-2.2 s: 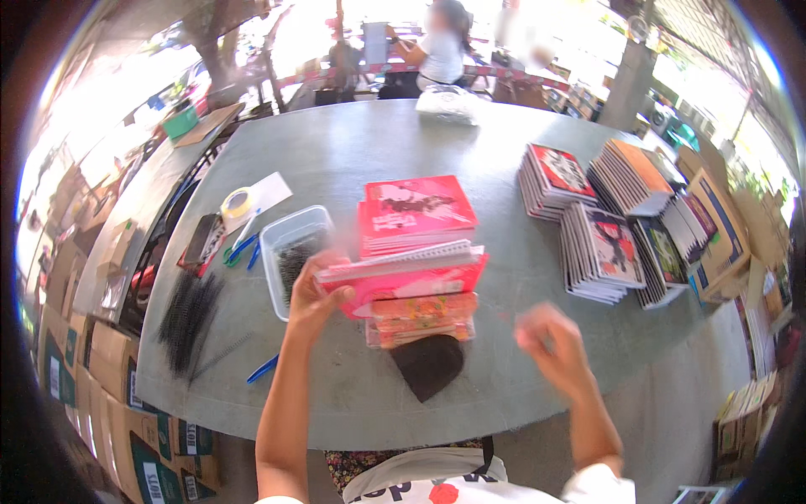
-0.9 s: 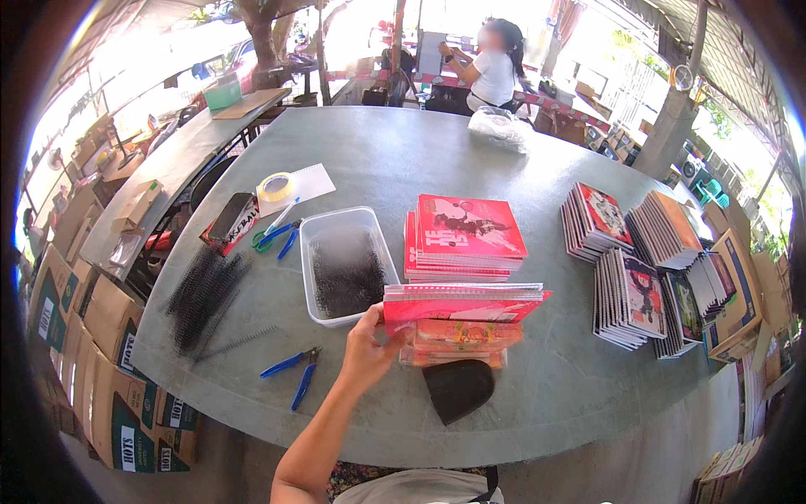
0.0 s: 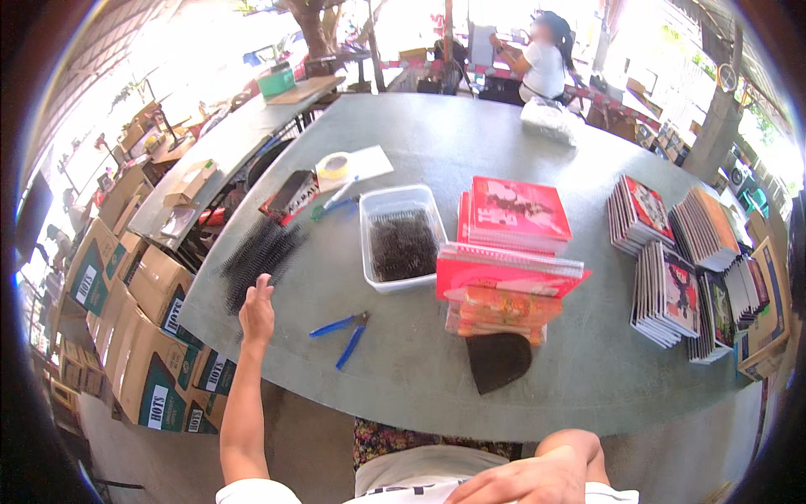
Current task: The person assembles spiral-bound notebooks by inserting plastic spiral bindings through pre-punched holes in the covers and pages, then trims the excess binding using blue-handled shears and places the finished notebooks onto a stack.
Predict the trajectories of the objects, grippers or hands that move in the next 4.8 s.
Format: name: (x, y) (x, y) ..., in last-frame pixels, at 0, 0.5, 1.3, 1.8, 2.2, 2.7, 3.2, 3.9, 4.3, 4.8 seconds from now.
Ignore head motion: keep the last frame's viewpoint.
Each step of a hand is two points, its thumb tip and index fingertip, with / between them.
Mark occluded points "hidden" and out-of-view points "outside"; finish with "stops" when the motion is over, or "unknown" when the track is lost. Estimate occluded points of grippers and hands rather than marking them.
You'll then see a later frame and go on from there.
pink notebook: (506, 280) (506, 280) (484, 290) (491, 285) (487, 282) (483, 278) (487, 271) (484, 284) (493, 279) (505, 277)
black rubber pad: (499, 360) (499, 360) (499, 360) (499, 360) (499, 360) (499, 360) (444, 279) (439, 264) (478, 296) (484, 276)
black spiral coil: (285, 289) (293, 268) (405, 286) (413, 277) (405, 272) (394, 258) (424, 241) (441, 260) (475, 261) (510, 258)
left hand: (262, 293)/(261, 284) (281, 281)/(274, 274) (401, 299)/(404, 289) (417, 284)/(412, 282) (408, 280)/(403, 270) (480, 352)/(483, 325) (407, 289)/(409, 256) (422, 277)/(427, 260) (440, 272)/(445, 255) (454, 244)/(458, 222)
right hand: outside (554, 260)/(565, 246) (430, 294)/(448, 280) (437, 281)/(439, 274) (440, 271)/(441, 262) (424, 265)/(427, 250) (490, 278)/(493, 268) (493, 283)/(487, 275) (507, 276)/(510, 274) (532, 267)/(526, 263)

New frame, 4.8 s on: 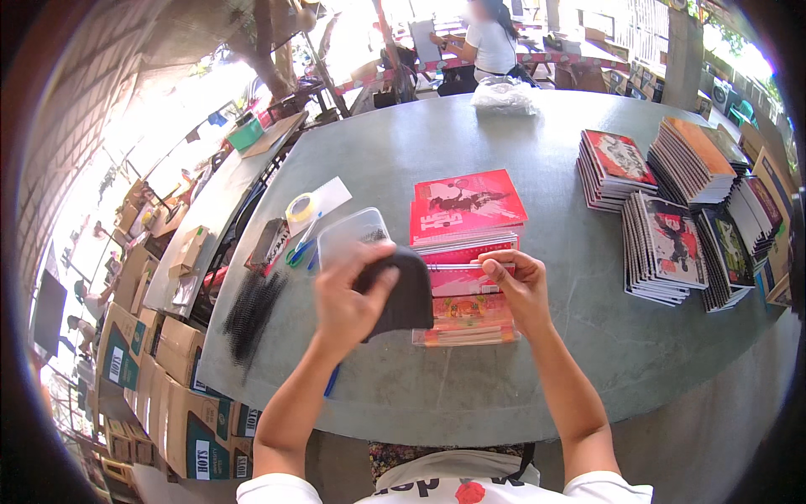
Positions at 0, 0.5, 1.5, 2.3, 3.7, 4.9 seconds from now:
pink notebook: (458, 280) (471, 277) (424, 290) (427, 289) (431, 293) (439, 283)
black rubber pad: (402, 294) (447, 298) (485, 392) (477, 386) stops
blue-handled cutters: (331, 378) (331, 378) (331, 378) (331, 378) (359, 313) (345, 292)
black spiral coil: (438, 266) (447, 267) (418, 277) (426, 274) (427, 271) (448, 257)
left hand: (384, 263)/(378, 241) (418, 273)/(417, 254) (489, 355)/(492, 337) (513, 287)/(510, 279) (376, 309)/(383, 321) (355, 284)/(358, 291)
right hand: (481, 264)/(477, 261) (496, 255)/(474, 268) (481, 267)/(466, 268) (495, 293)/(488, 288) (379, 276)/(375, 263) (380, 265)/(397, 257)

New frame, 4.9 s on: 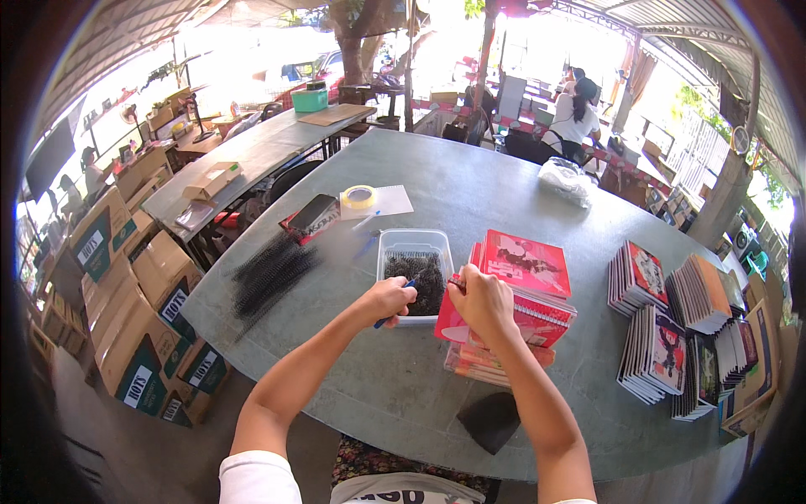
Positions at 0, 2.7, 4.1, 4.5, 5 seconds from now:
pink notebook: (494, 323) (580, 375) stops
pink notebook: hidden (493, 319) (488, 320) (481, 320) (460, 320)
blue-handled cutters: (401, 297) (350, 359) stops
black spiral coil: (506, 304) (564, 372) stops
black spiral coil: hidden (254, 318) (427, 304) (423, 308) (420, 299)
right hand: (450, 287)/(466, 287) (542, 329)/(541, 324) (440, 307)/(447, 301) (438, 309)/(437, 302) (434, 302)/(435, 299)

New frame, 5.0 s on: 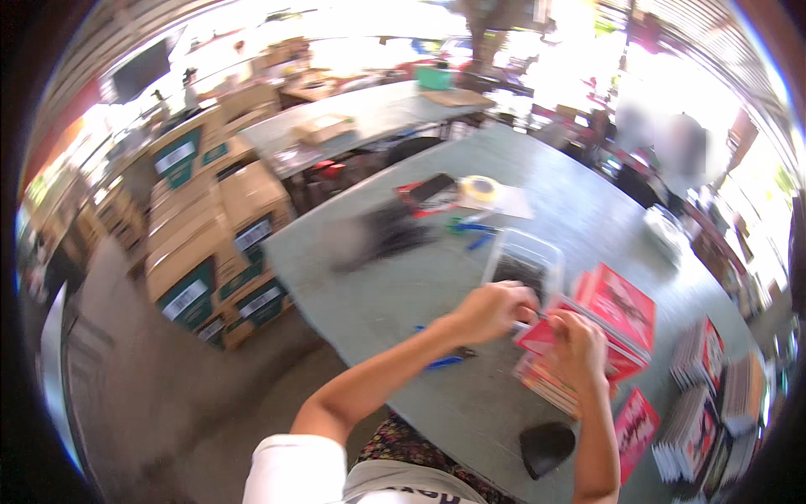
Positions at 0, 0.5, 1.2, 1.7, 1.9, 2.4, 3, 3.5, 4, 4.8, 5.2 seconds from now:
pink notebook: (567, 345) (555, 328) (559, 332) (558, 329) (559, 339) (587, 337) (577, 348) (577, 346) (578, 345) (591, 349) (588, 349)
black rubber pad: (547, 447) (547, 447) (547, 447) (547, 447) (547, 447) (557, 326) (560, 311) (489, 409) (476, 398) (576, 339) (572, 351)
blue-handled cutters: (446, 355) (446, 355) (446, 355) (446, 355) (446, 355) (446, 355) (446, 355) (446, 355) (472, 349) (450, 339) (450, 339)
black spiral coil: (531, 311) (524, 302) (528, 292) (483, 290) (503, 294) (529, 288) (539, 301) (529, 297) (522, 298) (516, 293) (535, 308)
left hand: (525, 316)/(534, 304) (547, 300)/(529, 313) (548, 310)/(546, 297) (548, 318)/(546, 304) (556, 416)/(567, 397) (531, 332)/(547, 313) (544, 307)/(556, 291) (506, 396)/(520, 386) (475, 366)/(478, 346) (549, 334)/(559, 324) (552, 337)/(570, 325)
right hand: (550, 320)/(550, 317) (567, 310)/(566, 304) (566, 313)/(564, 305) (567, 309)/(571, 298) (561, 308)/(561, 302) (579, 340)/(582, 327) (584, 343)/(582, 329) (580, 337)/(580, 329) (565, 327)/(571, 324) (589, 347)/(588, 335) (590, 354)/(586, 335)

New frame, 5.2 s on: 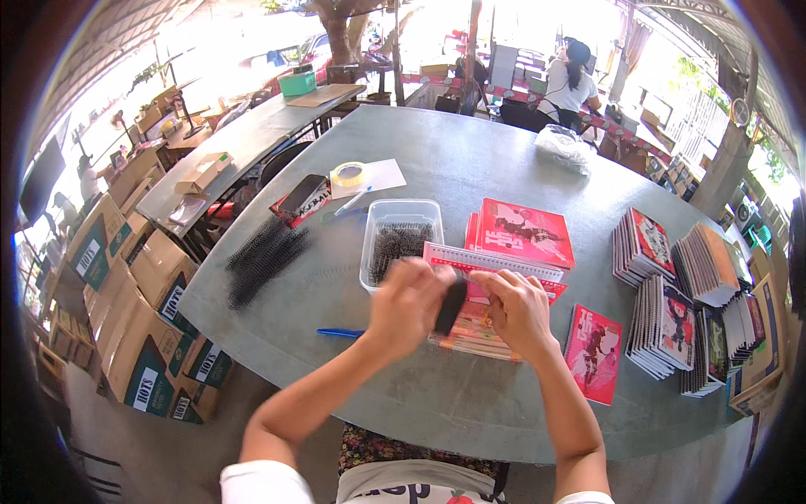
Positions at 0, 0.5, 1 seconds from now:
pink notebook: (484, 292) (476, 295) (455, 295)
black rubber pad: (448, 304) (455, 345) (428, 389)
blue-handled cutters: (341, 334) (341, 334) (359, 345)
black spiral coil: (409, 273) (442, 275) (425, 275)
left hand: (434, 295)/(445, 278) (444, 319)/(444, 299) (339, 359)/(352, 337)
right hand: (489, 297)/(474, 279) (484, 295)/(476, 274) (447, 285)/(450, 273)

